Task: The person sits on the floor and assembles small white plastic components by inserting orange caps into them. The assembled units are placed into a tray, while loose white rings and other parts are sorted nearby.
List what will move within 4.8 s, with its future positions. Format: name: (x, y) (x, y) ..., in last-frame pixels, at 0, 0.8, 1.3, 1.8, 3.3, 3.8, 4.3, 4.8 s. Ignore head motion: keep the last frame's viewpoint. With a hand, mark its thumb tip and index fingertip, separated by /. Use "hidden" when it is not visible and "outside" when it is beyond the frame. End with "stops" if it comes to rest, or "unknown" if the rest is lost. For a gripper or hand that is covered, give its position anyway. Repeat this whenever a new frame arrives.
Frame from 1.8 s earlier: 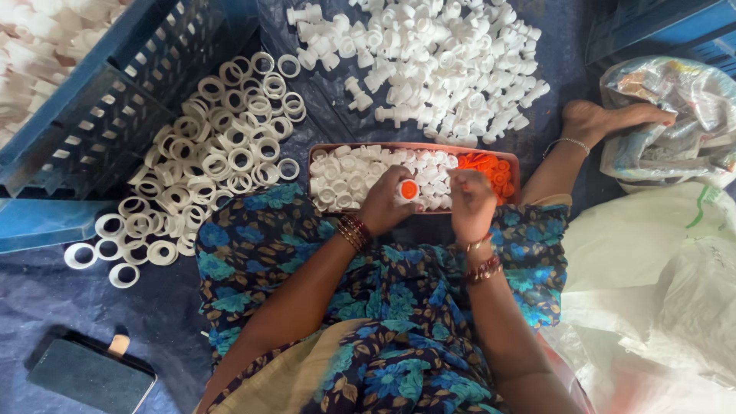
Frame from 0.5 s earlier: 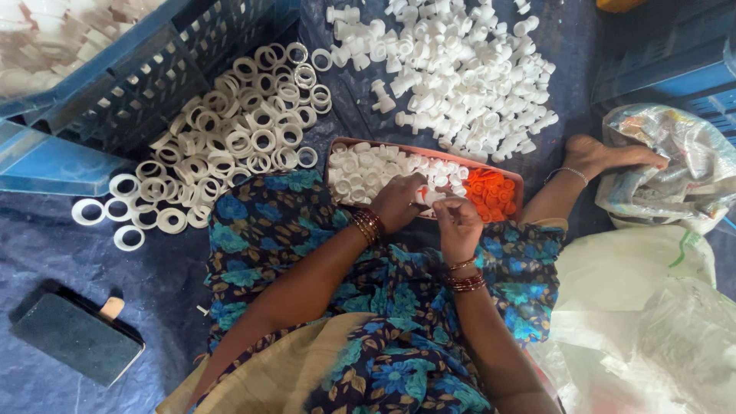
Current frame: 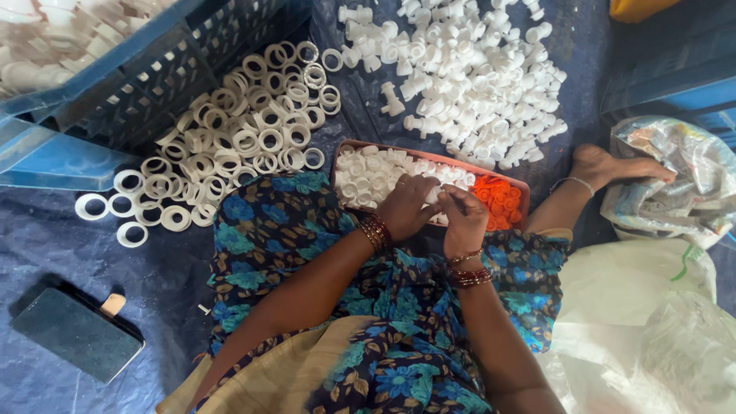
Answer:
white plastic tap body: (432, 197) (386, 140) (423, 148) (433, 176) (436, 177) stops
white plastic ring: hidden (336, 97) (445, 140) (443, 173) (446, 176) (447, 178) stops
left hand: (438, 209)/(436, 183) (394, 139)/(389, 125) (426, 159)/(417, 135) (436, 185)/(434, 165) (438, 188)/(438, 169) stops
right hand: (443, 194)/(445, 187) (345, 109)/(336, 99) (446, 150)/(447, 127) (448, 183)/(448, 157) (450, 186)/(453, 162) (451, 186)/(464, 149) (444, 195)/(463, 151) (445, 192)/(458, 159)

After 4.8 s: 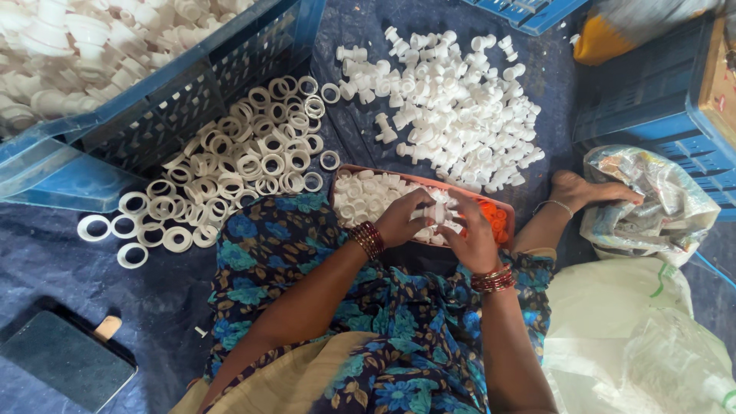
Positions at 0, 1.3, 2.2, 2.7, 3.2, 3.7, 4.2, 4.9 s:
handful of white rings: hidden hidden (167, 204) (186, 188) (181, 187) (369, 256) (386, 264) (375, 259)
left hand: (433, 222)/(431, 203) (408, 169)/(378, 133) (186, 223)/(181, 187) (204, 199)/(216, 180) (219, 198)/(194, 183) (377, 274)/(384, 255) (397, 282)/(405, 260) (231, 290)/(211, 263)
right hand: (441, 222)/(452, 191) (434, 137)/(448, 130) (413, 273)/(426, 248) (408, 273)/(420, 250) (389, 274)/(391, 251) (405, 273)/(403, 258) (406, 277)/(406, 261) (398, 273)/(408, 258)

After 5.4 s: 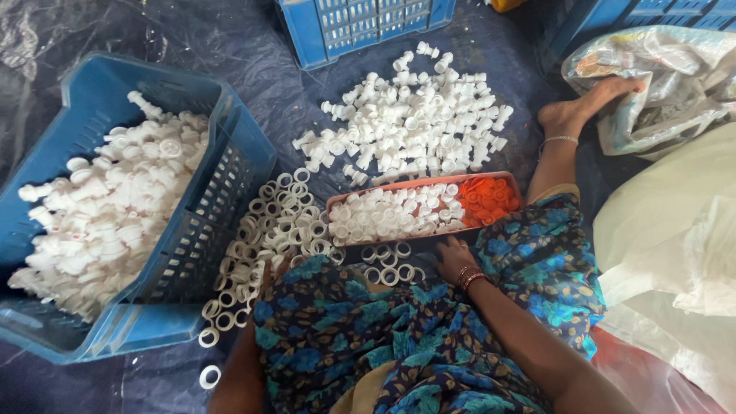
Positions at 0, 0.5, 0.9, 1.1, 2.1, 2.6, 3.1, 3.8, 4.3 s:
handful of white rings: hidden (278, 260) (280, 244) (278, 241) (313, 243) (391, 263) (401, 265) stops
left hand: (304, 276)/(303, 253) (294, 267)/(307, 255) (281, 266)/(286, 248) (282, 257)/(278, 239) (334, 262)/(309, 236) (391, 284)/(371, 254) (381, 255)/(377, 248) (395, 245)/(395, 237) (398, 243)/(400, 237)
right hand: (435, 265)/(438, 251) (432, 268)/(438, 252) (429, 266)/(439, 254) (427, 266)/(435, 253) (425, 264)/(428, 256) (426, 264)/(430, 255) (429, 262)/(426, 254) (441, 175)/(447, 169) (440, 165)/(443, 158)

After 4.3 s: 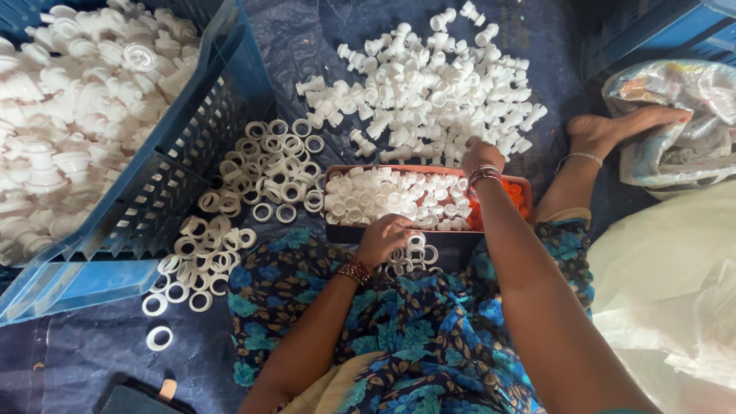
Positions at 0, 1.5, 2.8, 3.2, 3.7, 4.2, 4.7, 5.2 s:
white plastic tap body: (474, 145) (418, 238) (415, 236) (414, 235) (415, 235) (415, 236) (413, 241) (407, 232)
orange cap: hidden (493, 210) (422, 236) (422, 235) (424, 234) (422, 232) hidden hidden
small white plastic insert: hidden hidden hidden (449, 187) (435, 229) (426, 242) (424, 240) hidden
left hand: (409, 234)/(410, 225) (420, 247)/(425, 229) (417, 244)/(422, 228) (418, 242)/(422, 226) (419, 244)/(424, 226) (418, 245)/(424, 228) (421, 251)/(426, 230) (415, 239)/(417, 228)
right hand: (466, 150)/(470, 143) (494, 209)/(498, 203) (472, 198)/(471, 190) (450, 198)/(443, 188) (432, 237)/(437, 222) (430, 248)/(427, 236) (433, 246)/(431, 242) (436, 240)/(440, 231)

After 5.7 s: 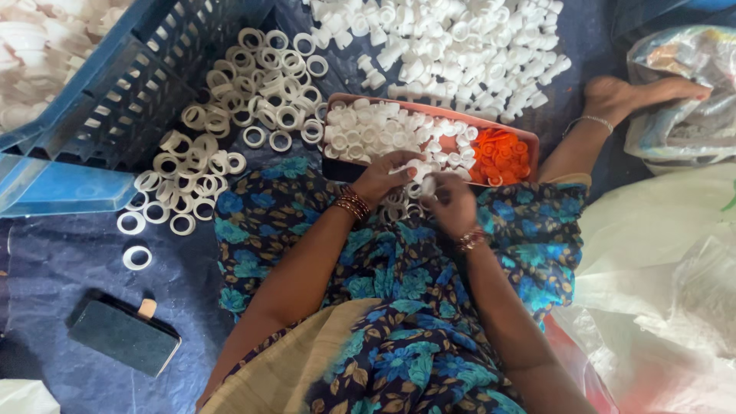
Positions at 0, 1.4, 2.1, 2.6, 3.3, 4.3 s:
white plastic tap body: (412, 169) (413, 182) (415, 180) (417, 183) (411, 186) (406, 131)
left hand: (416, 172)/(422, 161) (416, 188)/(419, 177) (416, 188)/(418, 178) (416, 190)/(418, 179) (418, 197)/(414, 186) (421, 152)/(397, 118)
right hand: (423, 200)/(430, 174) (430, 194)/(435, 159) (423, 196)/(440, 152) (427, 193)/(440, 154) (422, 193)/(424, 180) (446, 125)/(439, 122)

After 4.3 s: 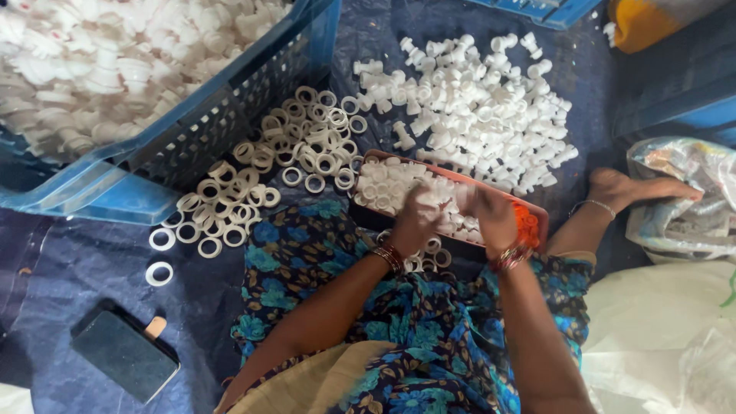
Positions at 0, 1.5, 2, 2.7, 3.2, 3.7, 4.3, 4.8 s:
white plastic tap body: hidden (428, 231) (439, 259) (438, 241) (434, 242) stops
orange cap: hidden hidden hidden (462, 240) (443, 243) (442, 243) (437, 237) (434, 239)
left hand: (443, 219)/(424, 186) (425, 228)/(431, 227) (436, 242)/(439, 232) (442, 256)/(446, 230) (442, 257)/(441, 230) (440, 259)/(441, 230) (440, 253)/(438, 227) (437, 254)/(438, 229)
right hand: (469, 199)/(462, 195) (504, 240)/(514, 234) (505, 238)/(517, 236) (467, 245)/(472, 238) (453, 246)/(454, 238) (451, 245)/(451, 237) (470, 256)/(473, 251) (469, 234)/(473, 226)

